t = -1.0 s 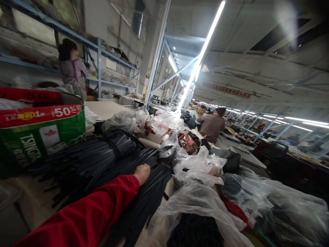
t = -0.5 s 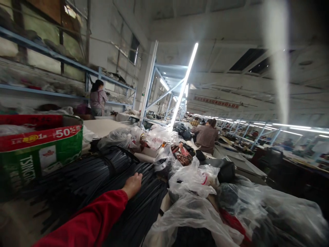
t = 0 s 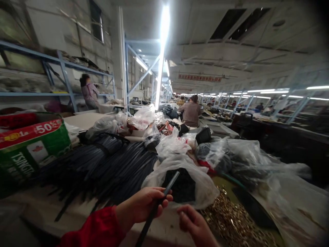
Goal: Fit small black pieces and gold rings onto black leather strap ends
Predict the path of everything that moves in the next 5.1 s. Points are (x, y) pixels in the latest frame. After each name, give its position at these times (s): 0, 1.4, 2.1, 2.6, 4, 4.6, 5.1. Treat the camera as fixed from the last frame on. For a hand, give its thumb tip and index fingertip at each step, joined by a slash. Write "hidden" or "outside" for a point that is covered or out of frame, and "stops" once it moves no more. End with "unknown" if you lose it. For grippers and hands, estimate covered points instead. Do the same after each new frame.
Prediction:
long black leather strap: (158, 202) (160, 209) (156, 215) (163, 212) (171, 213) (170, 224) (169, 230)
small black loop piece: hidden hidden hidden (179, 199) (177, 210) (174, 223) (179, 226)
left hand: (165, 199)/(170, 193) (168, 196)/(171, 197) (162, 200)/(167, 202) (168, 201)/(174, 205) (167, 217)/(170, 212) (167, 226)/(167, 238) (167, 231)/(164, 246)
right hand: (184, 214)/(180, 215) (182, 190)/(182, 191) (185, 190)/(185, 191) (180, 198)/(181, 195) (180, 208)/(182, 207) (176, 222)/(177, 219) (178, 227)/(179, 226)

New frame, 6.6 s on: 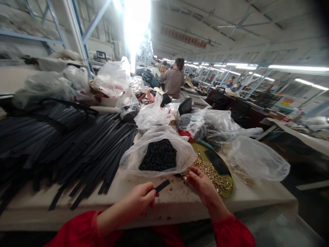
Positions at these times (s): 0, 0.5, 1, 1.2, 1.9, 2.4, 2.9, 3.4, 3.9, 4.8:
long black leather strap: (159, 188) (150, 175) (147, 185) (146, 188) (153, 193) (149, 184) (149, 181) (145, 173) (148, 183) (143, 195)
gold metal ring: (187, 174) (153, 183) (152, 180) (150, 185) (148, 194) hidden hidden hidden hidden (147, 194)
small black loop piece: hidden hidden hidden hidden hidden hidden hidden (159, 169) (153, 179) (151, 197)
left hand: (157, 192)/(157, 199) (153, 177)/(152, 184) (147, 186)/(147, 194) (148, 191)/(149, 192) (149, 196)/(146, 200) (148, 187)/(149, 192) (147, 183)/(147, 188) (146, 174)/(147, 179) (148, 184)/(149, 190) (145, 196)/(142, 193)
right hand: (189, 172)/(188, 168) (155, 178)/(157, 176) (153, 181)/(155, 178) (151, 185)/(152, 185) (150, 195)/(152, 198) (165, 166)/(165, 169) (171, 159)/(169, 160) (160, 165)/(160, 170) (155, 178)/(156, 182) (159, 189)/(154, 192)

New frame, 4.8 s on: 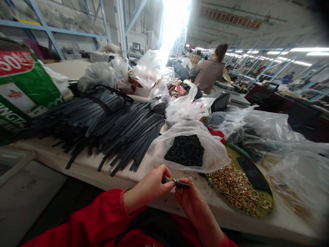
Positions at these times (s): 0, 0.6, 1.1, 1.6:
long black leather strap: (171, 180) (168, 182) (173, 186) (175, 200)
gold metal ring: (174, 180) (181, 183) (186, 184) hidden
left hand: (173, 182)/(169, 179) (174, 184)/(174, 183) (180, 189)/(178, 187) (176, 202)/(179, 199)
right hand: (187, 180)/(181, 181) (178, 179)/(180, 185) (178, 181)/(180, 185) (178, 197)/(181, 201)

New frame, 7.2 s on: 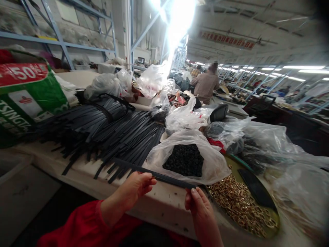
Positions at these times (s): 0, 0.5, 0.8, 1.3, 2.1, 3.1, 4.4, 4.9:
long black leather strap: (157, 176) (175, 189) (169, 184) (165, 178) (167, 180) (174, 179) (169, 187) (172, 193)
left hand: (153, 174)/(151, 173) (171, 200)/(171, 205) (176, 184)/(178, 191) (173, 174)/(175, 177) (174, 177)/(174, 183) (173, 181)/(175, 187) (165, 188)/(165, 197) unknown
right hand: (192, 190)/(190, 194) (192, 184)/(193, 192) (193, 176)/(189, 181) (184, 162)/(182, 161) (190, 177)/(189, 173) (190, 176)/(190, 175) (181, 185)/(180, 175) (209, 94)/(191, 96)

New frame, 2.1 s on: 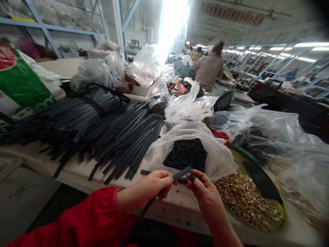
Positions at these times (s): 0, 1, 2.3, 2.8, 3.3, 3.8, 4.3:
long black leather strap: (167, 183) (176, 180) (170, 192) (174, 200) (179, 210) (189, 201) (184, 191)
left hand: (175, 179)/(176, 185) (174, 184)/(177, 189) (166, 194)/(166, 202) unknown
right hand: (193, 177)/(191, 172) (193, 176)/(193, 174) (184, 191)/(183, 177) (221, 75)/(196, 80) (189, 185)/(187, 183) (188, 204)/(185, 199) (223, 178)/(224, 176)

